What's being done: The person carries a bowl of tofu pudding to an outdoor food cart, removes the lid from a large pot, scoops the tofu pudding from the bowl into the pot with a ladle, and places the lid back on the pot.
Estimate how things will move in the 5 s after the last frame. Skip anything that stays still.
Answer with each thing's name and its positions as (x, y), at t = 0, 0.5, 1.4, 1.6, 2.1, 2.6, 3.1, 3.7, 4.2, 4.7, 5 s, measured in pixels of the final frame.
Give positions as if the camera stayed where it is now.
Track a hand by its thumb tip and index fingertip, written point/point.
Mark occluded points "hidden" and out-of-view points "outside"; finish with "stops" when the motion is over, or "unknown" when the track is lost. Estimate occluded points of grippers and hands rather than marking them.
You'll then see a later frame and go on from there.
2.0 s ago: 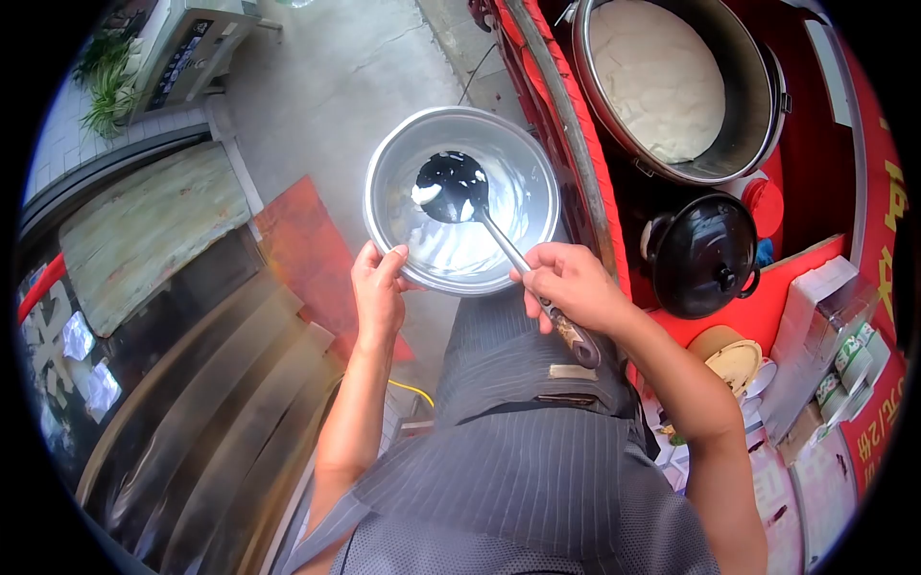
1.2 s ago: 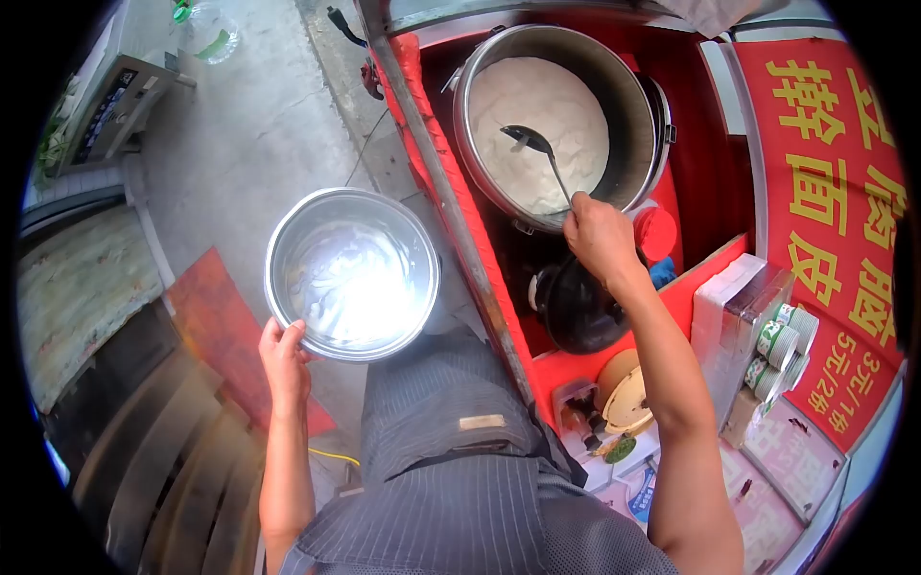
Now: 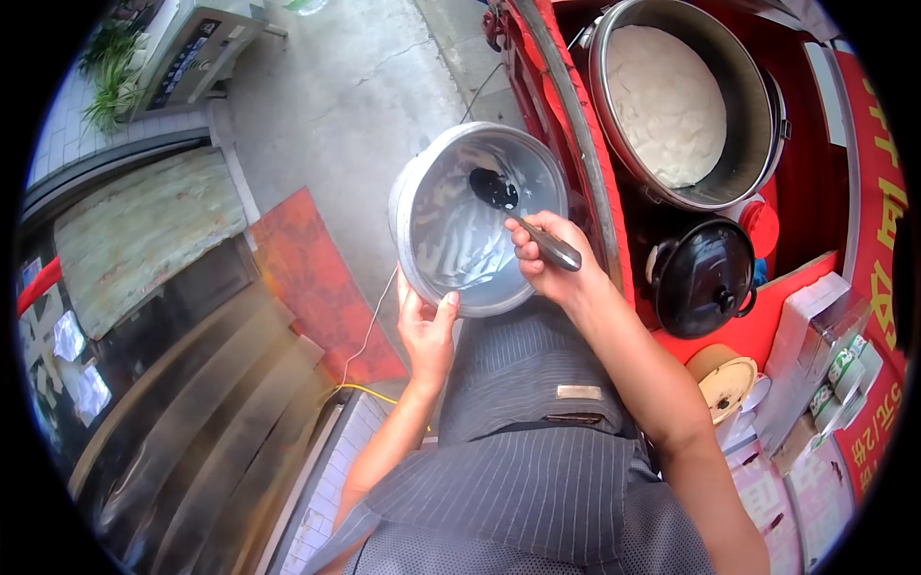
stainless steel bowl: (478, 218) (485, 224) (476, 215) (480, 215) (481, 211) (457, 219) (460, 230) (463, 229) (481, 226) stops
black ladle with metal handle: (520, 220) (512, 218) (745, 170) (719, 163) (746, 159) (491, 270) (454, 288) (625, 230) (724, 163) (738, 164) (728, 187)
left hand: (452, 294)/(443, 277) (466, 299)/(454, 278) (432, 263)/(432, 262) (435, 261)/(435, 262) (435, 261)/(435, 260) (406, 282)/(406, 271) (416, 293)/(415, 286) (410, 289)/(408, 280) (422, 280)/(420, 272) (425, 277)/(424, 269) (421, 283)/(420, 272)
right hand: (526, 219)/(512, 226) (523, 216)/(506, 224) (731, 206)/(725, 209) (712, 193)/(714, 204) (727, 226)/(728, 208) (517, 302)/(523, 305) (471, 302)/(480, 310) (647, 284)/(630, 277) (717, 195)/(717, 206) (723, 205)/(725, 210) (709, 242)/(706, 230)

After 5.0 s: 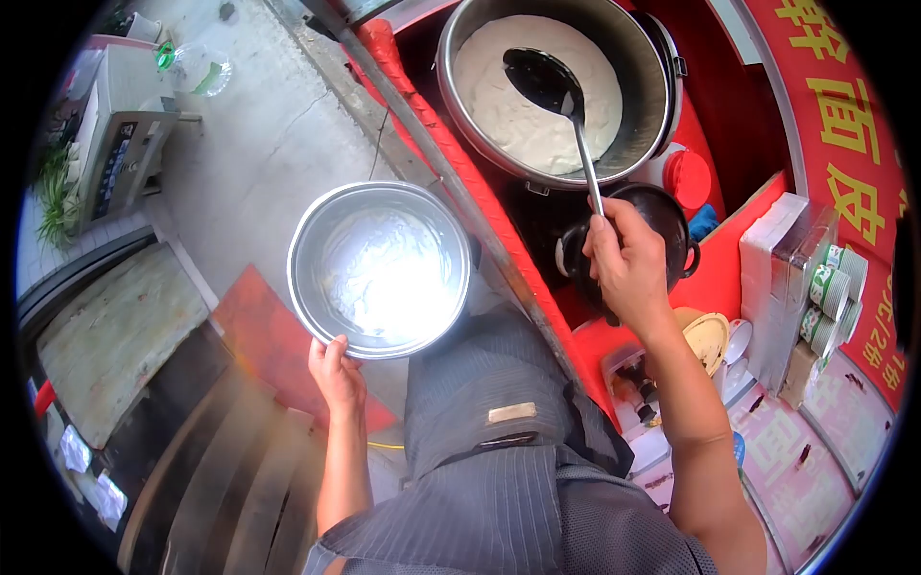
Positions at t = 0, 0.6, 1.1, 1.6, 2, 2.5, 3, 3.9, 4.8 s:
stainless steel bowl: (378, 270) (350, 302) (316, 325) (305, 369) (356, 379) (406, 348) (422, 364) (360, 302) (343, 259)
black ladle with metal handle: (584, 155) (607, 298) (372, 355) (304, 450) (424, 467) (739, 425) (729, 385) (736, 375) (736, 375)
large metal pot lid: (669, 62) (669, 62) (669, 62) (669, 62) (669, 62) (669, 62) (669, 62) (671, 93) (673, 78)
left hand: (338, 339)/(336, 329) (324, 367)/(323, 359) (315, 373)/(317, 367) (305, 402)/(307, 396) (332, 414)/(335, 406) (362, 392)/(362, 389) (385, 413)/(383, 407) (326, 361)/(324, 346) (303, 312)/(306, 296)
right hand: (593, 220)/(590, 208) (636, 321)/(647, 237) (415, 377)/(406, 345) (370, 464)/(359, 435) (454, 480)/(443, 456) (724, 426)/(722, 422) (734, 387)/(727, 387) (690, 81)/(709, 82) (684, 76)/(680, 71)

